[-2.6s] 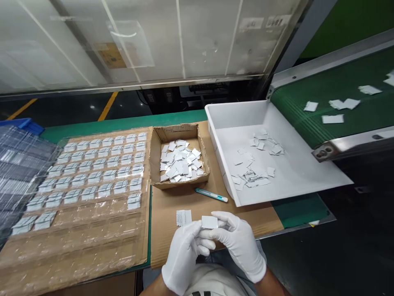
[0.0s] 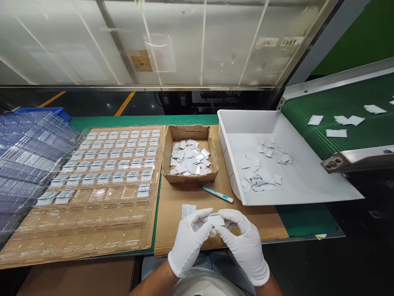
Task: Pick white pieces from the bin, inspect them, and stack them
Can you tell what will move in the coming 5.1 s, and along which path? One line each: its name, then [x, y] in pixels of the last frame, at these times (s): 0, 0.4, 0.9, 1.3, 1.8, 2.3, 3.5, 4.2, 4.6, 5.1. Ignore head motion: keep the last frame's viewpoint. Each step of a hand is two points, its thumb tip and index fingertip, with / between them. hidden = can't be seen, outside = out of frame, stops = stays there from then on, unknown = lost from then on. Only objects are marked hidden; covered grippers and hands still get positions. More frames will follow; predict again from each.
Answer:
small white rectangular piece: [216, 220] [220, 229] [220, 229] [221, 230] [208, 191] hidden hidden hidden hidden hidden
left hand: [216, 221]/[213, 211] [219, 230]/[218, 219] [218, 231]/[218, 218] [220, 235]/[219, 218] [206, 190]/[205, 188] [204, 194]/[204, 184] [217, 214]/[217, 218] [213, 209]/[217, 217] [218, 216]/[217, 217] [199, 164]/[200, 164]
right hand: [218, 224]/[219, 215] [220, 234]/[221, 219] [220, 236]/[222, 220] [220, 237]/[222, 222] [235, 221]/[235, 207] [235, 178]/[239, 178] [217, 230]/[217, 217] [219, 231]/[217, 217] [226, 233]/[226, 211] [230, 169]/[232, 167]

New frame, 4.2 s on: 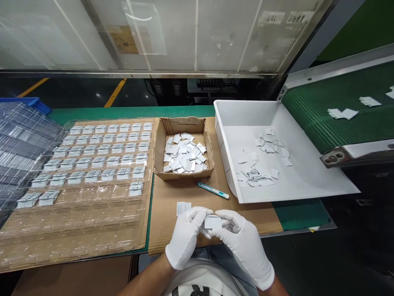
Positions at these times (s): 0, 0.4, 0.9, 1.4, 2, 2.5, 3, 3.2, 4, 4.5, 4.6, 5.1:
small white rectangular piece: hidden hidden hidden hidden [225, 216] [216, 224] [215, 224] [218, 228] hidden hidden hidden hidden
small white rectangular piece: hidden hidden hidden hidden hidden hidden hidden hidden hidden [236, 194] [220, 209] [210, 219]
left hand: [208, 209]/[212, 215] [213, 216]/[212, 216] [193, 161]/[194, 161] [219, 220]/[221, 224] [214, 217]/[215, 208] [213, 215]/[214, 218] [210, 213]/[213, 217] [213, 220]/[215, 221] [203, 201]/[206, 191] [217, 230]/[217, 205] [215, 218]/[215, 200] [210, 210]/[211, 212]
right hand: [214, 230]/[213, 215] [221, 232]/[222, 209] [227, 164]/[228, 162] [224, 165]/[225, 163] [231, 204]/[227, 208] [214, 231]/[214, 215] [214, 232]/[213, 215] [216, 230]/[213, 220] [237, 156]/[239, 153] [238, 201]/[233, 196] [223, 217]/[218, 213] [212, 225]/[210, 207]

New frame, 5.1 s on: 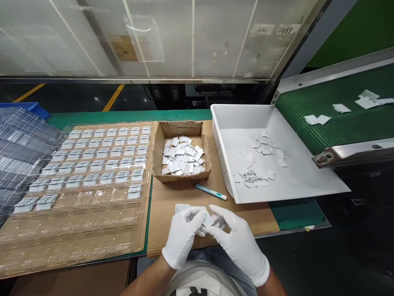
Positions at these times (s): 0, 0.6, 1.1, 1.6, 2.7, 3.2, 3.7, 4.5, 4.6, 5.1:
small white rectangular piece: [208, 220] [194, 174] hidden hidden hidden hidden hidden hidden hidden hidden
left hand: [207, 211]/[209, 213] [191, 171]/[189, 173] [211, 218]/[213, 216] [220, 229]/[225, 232] [217, 229]/[222, 226] [212, 214]/[209, 219] [208, 214]/[210, 221] [209, 214]/[211, 220] [209, 214]/[211, 220] [212, 214]/[209, 214]
right hand: [209, 226]/[208, 208] [219, 221]/[216, 214] [250, 182]/[243, 179] [228, 174]/[230, 172] [253, 175]/[245, 174] [213, 233]/[210, 215] [215, 236]/[213, 217] [215, 236]/[213, 218] [215, 236]/[213, 218] [227, 224]/[228, 208]

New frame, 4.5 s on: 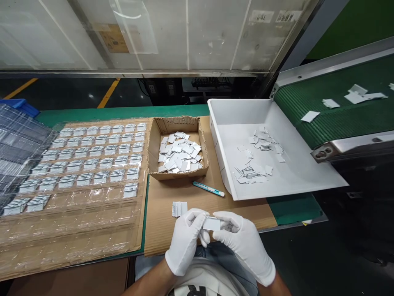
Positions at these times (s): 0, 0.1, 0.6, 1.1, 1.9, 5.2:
left hand: [206, 212]/[209, 217] [206, 212]/[209, 217] [209, 211]/[206, 212] [185, 162]/[185, 149] [217, 205]/[221, 204] [198, 220]/[201, 223]
right hand: [212, 234]/[210, 216] [212, 234]/[211, 216] [225, 221]/[225, 205] [227, 172]/[228, 171] [232, 205]/[222, 213] [218, 158]/[219, 154]

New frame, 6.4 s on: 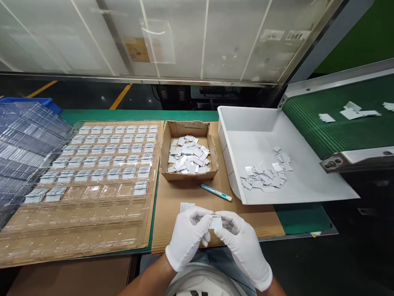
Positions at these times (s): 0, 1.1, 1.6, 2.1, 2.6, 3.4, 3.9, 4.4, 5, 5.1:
left hand: [215, 214]/[212, 217] [206, 211]/[215, 218] [220, 219]/[214, 220] [211, 215]/[217, 212] [211, 216]/[217, 212] [220, 224]/[212, 233] [220, 222]/[217, 230] [208, 213]/[222, 225] [211, 219]/[220, 234] [214, 220]/[219, 232]
right hand: [213, 227]/[213, 215] [211, 228]/[212, 219] [214, 229]/[213, 219] [217, 228]/[216, 220] [217, 228]/[216, 218] [217, 212]/[209, 209] [217, 214]/[213, 216] [210, 224]/[213, 221] [210, 228]/[213, 220] [210, 230]/[213, 220]

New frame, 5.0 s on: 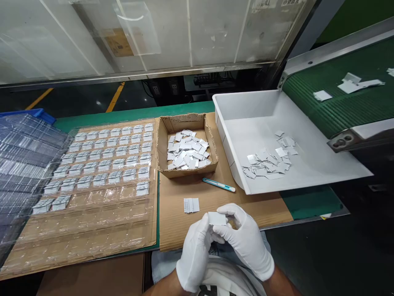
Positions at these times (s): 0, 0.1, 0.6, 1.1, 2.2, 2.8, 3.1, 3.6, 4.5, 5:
left hand: [214, 213]/[225, 227] [217, 214]/[223, 225] [216, 212]/[225, 228] [211, 212]/[224, 232] [214, 215]/[222, 227] [214, 216]/[221, 228] [214, 214]/[221, 227] [215, 210]/[222, 216] stops
right hand: [214, 222]/[217, 213] [214, 223]/[217, 214] [216, 226]/[219, 216] [216, 226]/[219, 215] [218, 229]/[220, 219] [217, 229]/[221, 218] [220, 229]/[221, 217] [217, 220]/[218, 208] stops

